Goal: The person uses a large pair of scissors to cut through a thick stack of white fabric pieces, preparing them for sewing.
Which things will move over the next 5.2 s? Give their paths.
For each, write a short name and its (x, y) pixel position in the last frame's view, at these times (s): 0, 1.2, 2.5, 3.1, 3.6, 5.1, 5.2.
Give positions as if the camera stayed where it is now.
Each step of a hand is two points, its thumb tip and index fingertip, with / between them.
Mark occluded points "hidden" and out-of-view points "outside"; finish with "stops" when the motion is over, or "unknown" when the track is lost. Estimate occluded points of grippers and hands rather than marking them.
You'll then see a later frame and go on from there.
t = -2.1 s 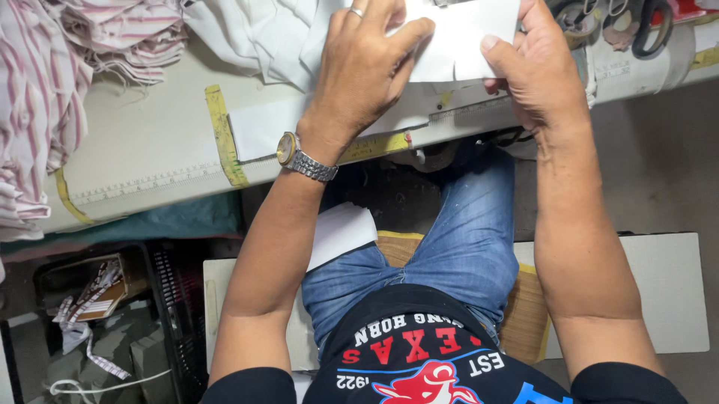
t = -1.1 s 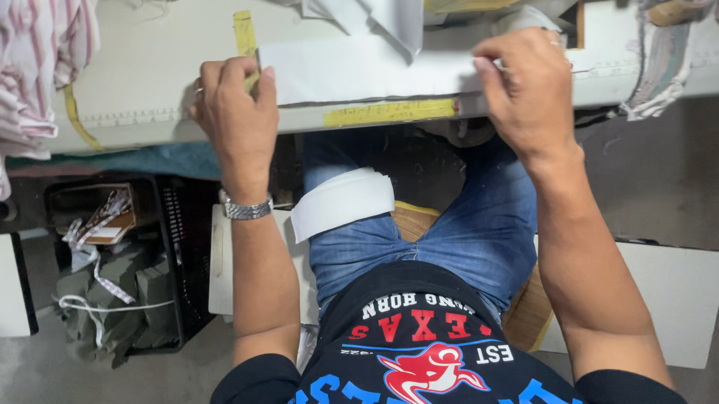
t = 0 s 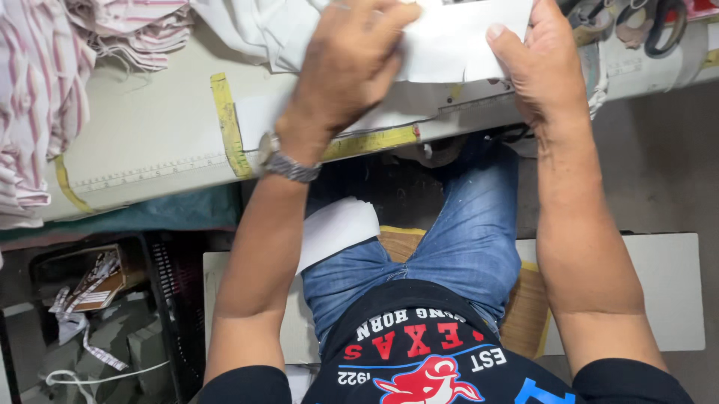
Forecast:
white fabric strip: (455, 43) (313, 62) hidden hidden hidden hidden hidden
white fabric strip: (270, 118) (270, 118) (405, 35) (466, 17) (358, 48) hidden hidden
white fabric strip: hidden hidden (379, 104) (379, 104) (379, 104) (472, 34) (473, 31)
left hand: (396, 30)/(399, 16) (287, 50)/(268, 43) outside/(261, 5) (422, 3)/outside unknown
right hand: (489, 25)/outside (464, 80)/(464, 73) (495, 41)/(508, 19) (502, 5)/outside (495, 37)/(513, 28) (494, 29)/outside (498, 20)/outside

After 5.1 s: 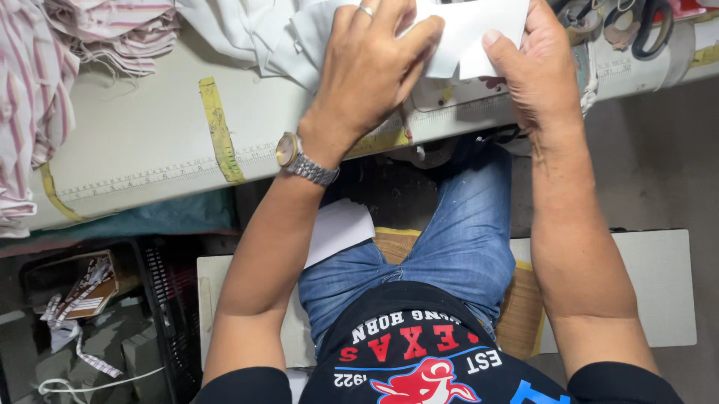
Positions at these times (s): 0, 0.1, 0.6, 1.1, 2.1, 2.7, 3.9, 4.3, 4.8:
thick stack of white fabric strips: (340, 229) (340, 229) (340, 229) (340, 229) (328, 236) (361, 232) (372, 219) (399, 202) (364, 146)
white fabric strip: (463, 39) (465, 35) (454, 16) hidden hidden hidden hidden hidden hidden
right hand: (485, 32)/(493, 1) (489, 23)/(498, 2) outside/(513, 19) (457, 178)/(453, 174) (316, 256)/(292, 203) (354, 243)/(349, 198) (370, 219)/(375, 211) (411, 204)/(413, 196) (405, 196)/(406, 186)

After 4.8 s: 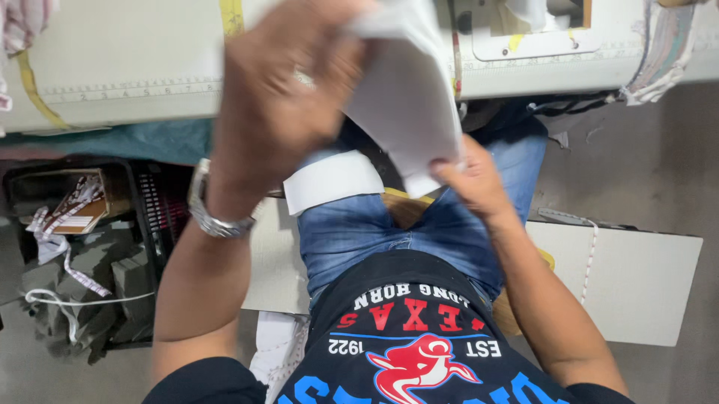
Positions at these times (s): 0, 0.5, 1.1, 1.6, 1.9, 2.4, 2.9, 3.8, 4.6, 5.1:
large gray-handled scissors: hidden hidden hidden hidden outside outside (503, 201) (462, 177) (456, 156) (457, 141)
thick stack of white fabric strips: (407, 95) (386, 46) (365, 39) (386, 34) (390, 48) (390, 48) (332, 63) stops
left hand: (360, 41)/(365, 15) (268, 45)/(260, 53) (254, 31)/(239, 57) (277, 35)/(263, 15) (305, 10)/(307, 7) outside (432, 88)/(436, 70) (429, 62)/(426, 66) (427, 57)/(429, 62) (430, 55)/(429, 64)
right hand: (437, 161)/(440, 150) (506, 16)/(530, 33) outside/(520, 12) (556, 33)/(564, 18) outside outside (507, 251)/(489, 199) (463, 215)/(449, 179) (451, 196)/(444, 156) (455, 175)/(445, 138)

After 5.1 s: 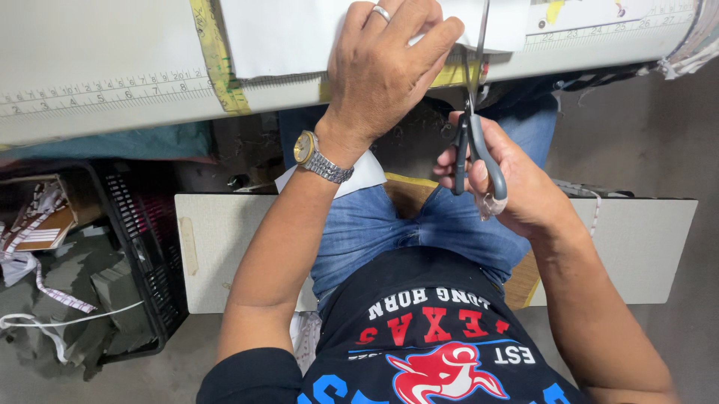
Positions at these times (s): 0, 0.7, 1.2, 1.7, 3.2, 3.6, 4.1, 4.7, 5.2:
large gray-handled scissors: (471, 123) (464, 108) (461, 104) (459, 104) hidden hidden hidden outside outside
thick stack of white fabric strips: (315, 36) (324, 30) (331, 26) (333, 25) (369, 17) stops
white fabric strip: hidden hidden hidden hidden hidden (353, 11) (459, 44) outside outside
left hand: (444, 21)/(443, 34) (438, 28)/(444, 39) (437, 30)/(446, 41) (449, 29)/(451, 35) (213, 49)/(193, 35) (233, 34)/(233, 29) (397, 93)/(401, 90) outside outside
right hand: (475, 166)/(452, 119) (452, 148)/(441, 110) (455, 147)/(437, 103) (446, 143)/(435, 107) (599, 16)/(592, 10) (473, 14)/(486, 2) (479, 11)/outside outside outside

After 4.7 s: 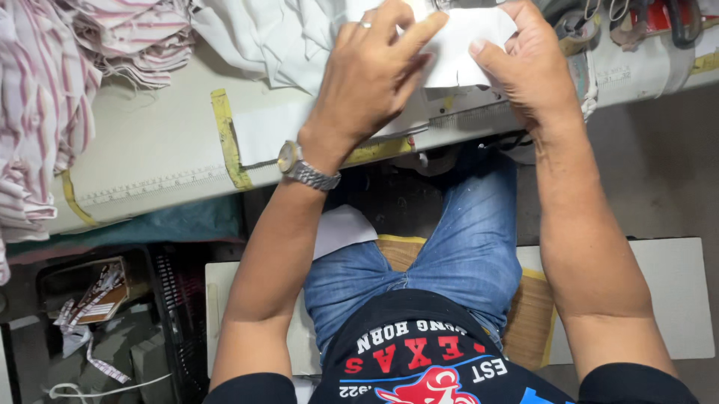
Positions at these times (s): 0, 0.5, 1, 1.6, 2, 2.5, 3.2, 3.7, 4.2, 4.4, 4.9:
white fabric strip: (455, 50) (461, 31) (353, 57) (353, 57) hidden hidden hidden hidden hidden hidden hidden
white fabric strip: hidden hidden (346, 116) (320, 125) (340, 115) (462, 52) (356, 62) (356, 62) hidden hidden hidden
white fabric strip: hidden hidden hidden hidden hidden hidden (351, 115) (301, 129) (309, 124) (349, 121) (424, 54)
left hand: (417, 53)/(429, 22) (418, 23)/(428, 10) (265, 94)/(249, 76) (239, 144)/(242, 141) (243, 127)/(240, 126) (428, 40)/(429, 34) (301, 59)/(295, 39) (240, 146)/(234, 145) (253, 141)/(253, 141) (295, 151)/(291, 144) (366, 49)/(375, 20)
right hand: (472, 45)/(481, 10) (483, 23)/(511, 3) (481, 80)/(500, 57) (395, 117)/(403, 108) (435, 112)/(432, 103) (488, 45)/(497, 28) (487, 81)/(502, 58) (379, 122)/(380, 101) (389, 119)/(381, 86) (398, 118)/(392, 97) (466, 56)/(481, 37)

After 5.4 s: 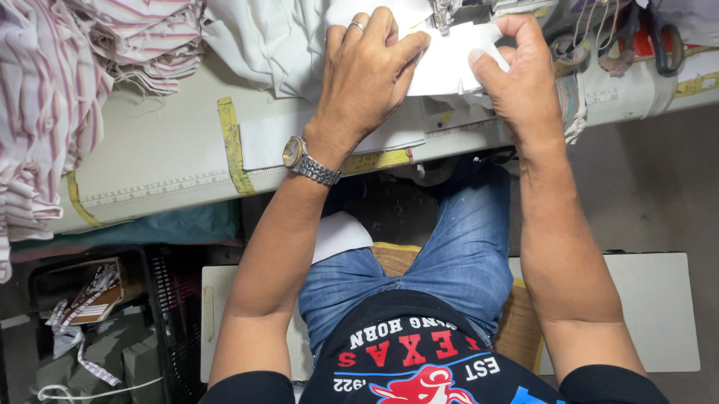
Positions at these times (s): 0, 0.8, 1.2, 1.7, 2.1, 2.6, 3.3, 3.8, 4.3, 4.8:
white fabric strip: (447, 62) (383, 50) (346, 85) (346, 85) (346, 85) (346, 85) hidden hidden hidden hidden
white fabric strip: hidden (366, 125) (366, 125) (323, 130) (322, 129) (352, 128) (450, 72) (450, 53) (344, 76) hidden
right hand: (474, 56)/(489, 33) (471, 78)/(485, 69) (393, 119)/(393, 116) (394, 126)/(398, 118) (392, 127)/(392, 114) (389, 128)/(392, 101) (474, 63)/(483, 49) (482, 43)/(497, 30) (478, 86)/(498, 65) (386, 126)/(387, 121)

